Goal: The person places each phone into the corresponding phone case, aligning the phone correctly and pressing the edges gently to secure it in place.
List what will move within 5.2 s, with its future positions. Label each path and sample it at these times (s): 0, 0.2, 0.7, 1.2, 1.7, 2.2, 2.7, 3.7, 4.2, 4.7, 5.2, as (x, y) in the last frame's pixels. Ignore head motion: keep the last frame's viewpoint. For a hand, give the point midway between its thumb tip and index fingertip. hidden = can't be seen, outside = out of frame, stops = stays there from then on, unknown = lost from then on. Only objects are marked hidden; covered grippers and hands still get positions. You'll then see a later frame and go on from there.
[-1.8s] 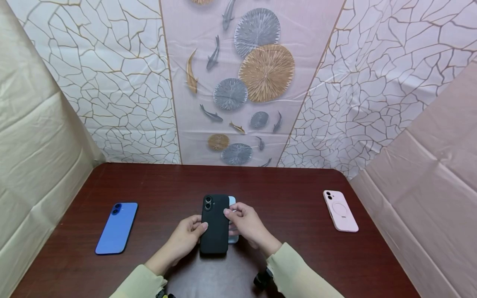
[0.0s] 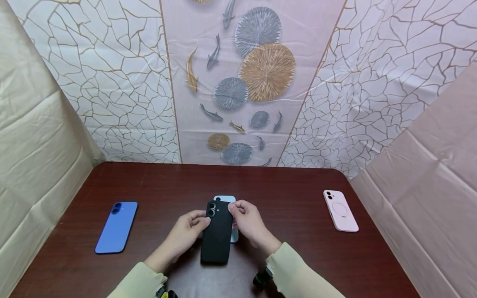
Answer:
phone with black case: (217, 232) (215, 234) (214, 237) (214, 237) (214, 237) (214, 237) (214, 234) (214, 232) (215, 228) (217, 225) (219, 221)
left hand: (216, 215) (212, 208) (211, 209) (211, 210) (211, 210) (211, 210) (213, 214) (215, 221) (217, 221) (216, 222) (218, 228)
right hand: (233, 206) (230, 207) (228, 209) (228, 209) (228, 210) (229, 209) (230, 208) (231, 207) (234, 204) (236, 201) (239, 197)

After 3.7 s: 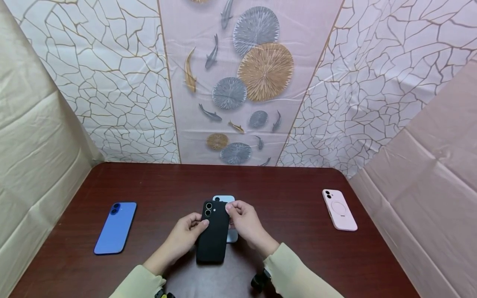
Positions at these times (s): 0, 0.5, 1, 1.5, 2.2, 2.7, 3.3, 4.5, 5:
phone with black case: (213, 232) (215, 228) (216, 225) (218, 221) (220, 220) (221, 216) (221, 217) (216, 210) (217, 213)
left hand: (214, 221) (216, 221) (215, 222) (217, 228) (219, 230) (218, 232) (219, 233) (214, 221) (216, 217)
right hand: (230, 207) (233, 204) (235, 200) (238, 197) (240, 197) (242, 194) (242, 195) (228, 211) (230, 213)

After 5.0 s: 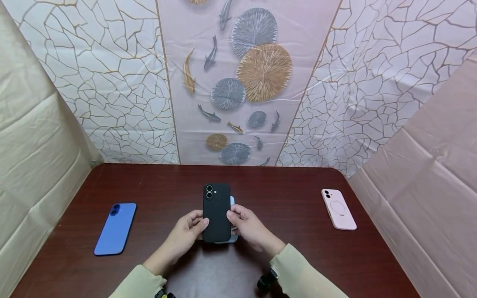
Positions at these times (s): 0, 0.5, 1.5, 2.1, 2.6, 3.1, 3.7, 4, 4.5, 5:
phone with black case: (217, 213) (214, 211) (232, 223) (250, 220) (260, 218) stops
left hand: (216, 217) (214, 217) (228, 219) (250, 225) (260, 225) stops
right hand: (229, 213) (227, 220) (245, 213) (264, 208) (273, 209) (272, 211) (270, 211) stops

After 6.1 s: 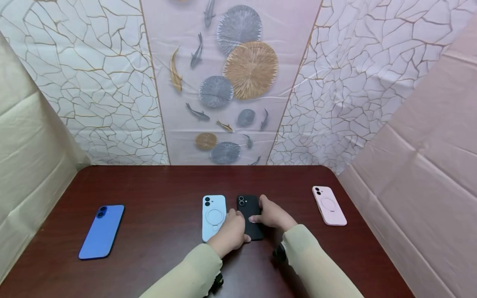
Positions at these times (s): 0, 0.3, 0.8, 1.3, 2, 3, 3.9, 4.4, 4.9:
phone with black case: (250, 218) (245, 224) (235, 216) stops
blue phone: (102, 232) (102, 232) (102, 232) (102, 232) (106, 223) (105, 223) (109, 221) (113, 219) (114, 225)
left hand: (251, 223) (251, 224) (198, 205) (141, 212) (118, 221) (117, 226) (119, 219) (118, 223) (119, 219)
right hand: (259, 212) (260, 211) (291, 201) (318, 203) (330, 207) (334, 208) (334, 207) (333, 205) (335, 199)

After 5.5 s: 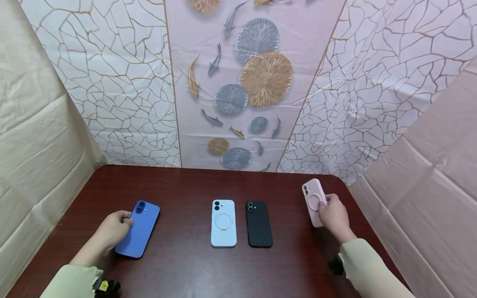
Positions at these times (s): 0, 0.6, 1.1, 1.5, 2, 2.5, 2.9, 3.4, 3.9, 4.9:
blue phone: (138, 229) (167, 224) (187, 222) (200, 222) (203, 221) (202, 221) (198, 221) hidden hidden hidden
pink phone case with ring: (316, 203) (275, 200) (249, 202) (232, 208) (224, 214) (221, 216) (213, 220) (210, 218) (208, 218) (210, 221)
left hand: (138, 216) (166, 213) (185, 213) (197, 214) (203, 213) (204, 211) (205, 212) (206, 208) stops
right hand: (327, 199) (285, 197) (262, 200) (245, 205) (237, 211) (233, 213) (227, 217) (224, 217) (225, 212) (228, 196)

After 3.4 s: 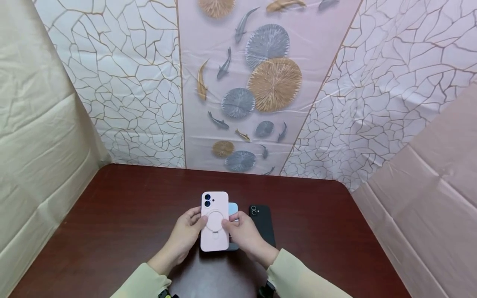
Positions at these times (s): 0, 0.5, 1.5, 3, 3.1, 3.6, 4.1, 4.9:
pink phone case with ring: (215, 221) (212, 220) (214, 224) (207, 232) (206, 233) (204, 234) (208, 233) (211, 225)
right hand: (229, 220) (230, 215) (233, 199) (222, 207) (222, 208) (220, 207) (222, 206) (228, 201)

